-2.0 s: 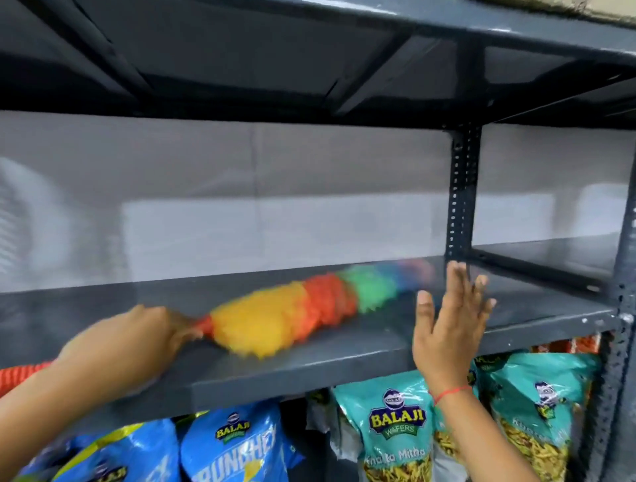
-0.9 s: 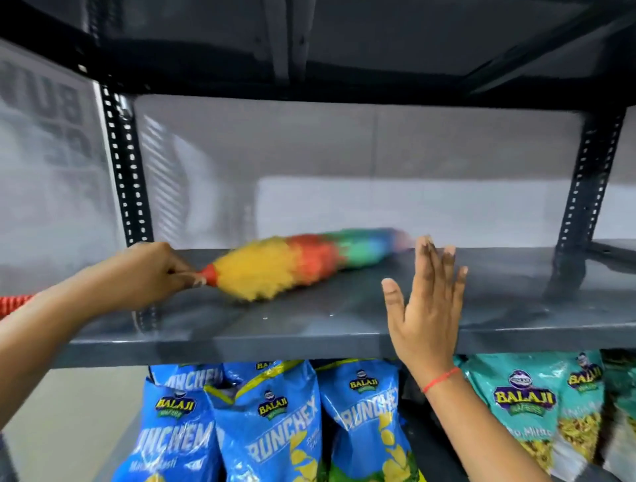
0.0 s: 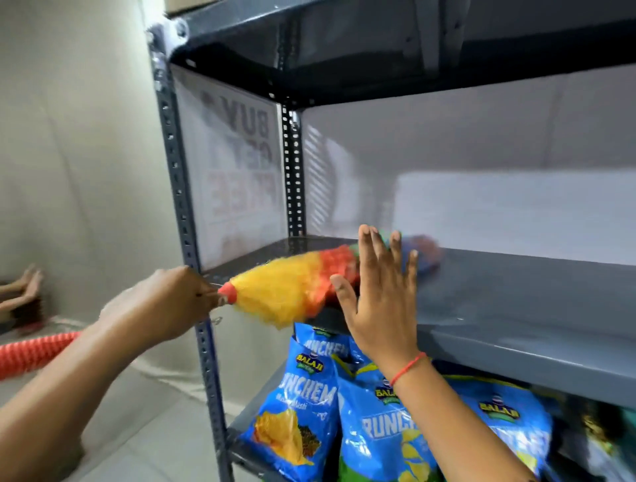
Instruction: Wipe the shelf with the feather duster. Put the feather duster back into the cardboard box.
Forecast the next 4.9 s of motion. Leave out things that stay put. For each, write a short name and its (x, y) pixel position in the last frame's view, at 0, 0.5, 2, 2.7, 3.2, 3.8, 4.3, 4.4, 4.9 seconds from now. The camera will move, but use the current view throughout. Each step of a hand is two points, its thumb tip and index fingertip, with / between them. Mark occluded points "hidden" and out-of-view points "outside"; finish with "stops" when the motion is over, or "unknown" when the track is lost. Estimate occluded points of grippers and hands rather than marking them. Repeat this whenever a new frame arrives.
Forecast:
rainbow feather duster with red handle: (266, 289) (239, 287) (518, 294) outside outside outside outside outside outside
left hand: (225, 291)/(202, 317) (191, 294)/(181, 318) (481, 288)/(465, 286) outside/(604, 294) outside outside outside outside outside
right hand: (336, 269)/(365, 227) (331, 277)/(357, 234) (585, 294)/(631, 250) outside outside outside unknown

